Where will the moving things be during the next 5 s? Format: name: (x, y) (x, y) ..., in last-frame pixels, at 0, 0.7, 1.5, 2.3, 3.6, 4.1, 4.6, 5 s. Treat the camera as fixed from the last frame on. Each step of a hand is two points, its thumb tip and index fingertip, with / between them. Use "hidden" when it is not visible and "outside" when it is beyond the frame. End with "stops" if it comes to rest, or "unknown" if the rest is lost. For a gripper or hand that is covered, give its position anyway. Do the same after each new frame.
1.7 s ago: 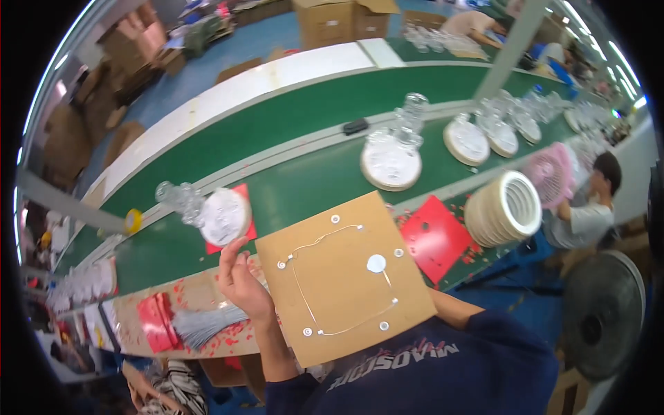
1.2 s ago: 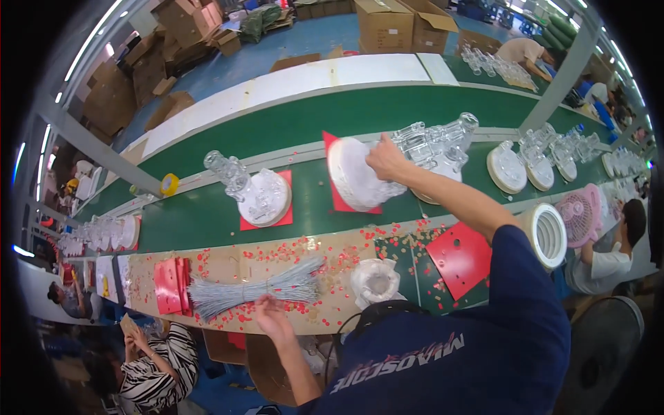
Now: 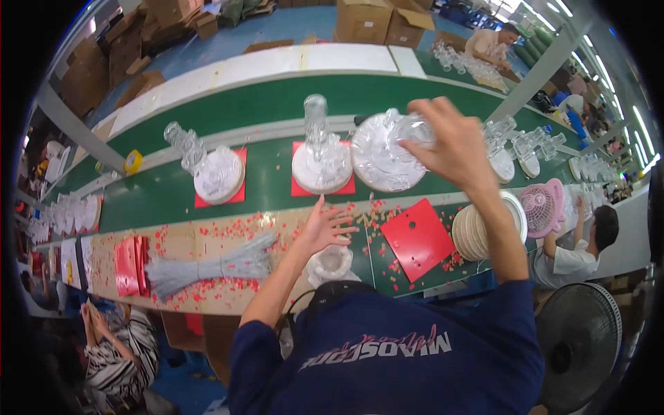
clear plastic toy on round white base: (392, 148) (271, 281) (359, 227) (343, 230) (337, 231) hidden hidden hidden
square red and brown card with holes: (417, 240) (417, 240) (417, 240) (417, 240) (492, 158) (352, 224) (349, 227) (349, 231)
left hand: (323, 195)/(345, 209) (215, 287)/(223, 269) (296, 234)/(308, 210) (312, 275)/(316, 282) (314, 278)/(330, 296) (290, 300)/(321, 289) (318, 280)/(323, 280) (314, 281)/(281, 263)
right hand: (411, 144)/(421, 111) (336, 269)/(328, 251) (362, 283)/(362, 243) (365, 288)/(341, 271) (517, 197)/(507, 191) (405, 216)/(397, 224) (400, 211)/(399, 210) (398, 219)/(395, 193)

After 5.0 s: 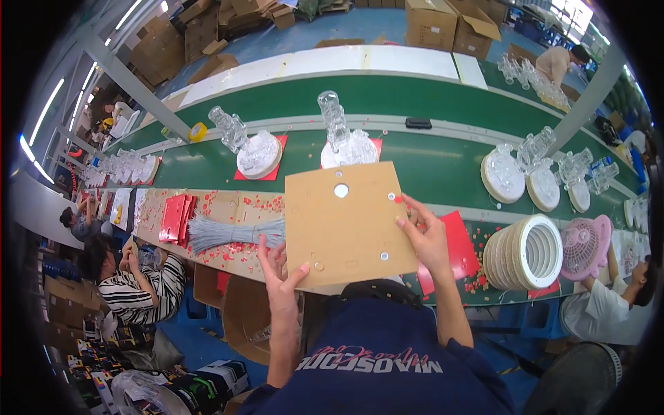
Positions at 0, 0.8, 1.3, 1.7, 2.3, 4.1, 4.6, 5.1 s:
square red and brown card with holes: (349, 223) (347, 234) (345, 232) (330, 229) (335, 228) (340, 222) (341, 231) (348, 229)
thin silver twist tie: hidden hidden hidden hidden hidden (460, 203) (467, 220) (475, 219)
left hand: (296, 258)/(275, 237) (311, 232)/(298, 202) (351, 270)/(350, 229) (371, 291)/(357, 236) (396, 290)/(371, 226) (384, 285)/(382, 245) (382, 289)/(382, 252) (388, 293)/(390, 255)
right hand: (398, 220)/(402, 194) (371, 224)/(379, 176) (374, 227)/(379, 184) (376, 248)/(361, 202) (333, 192)/(326, 185) (415, 238)/(392, 232) (420, 250)/(395, 242) (432, 257)/(406, 241)

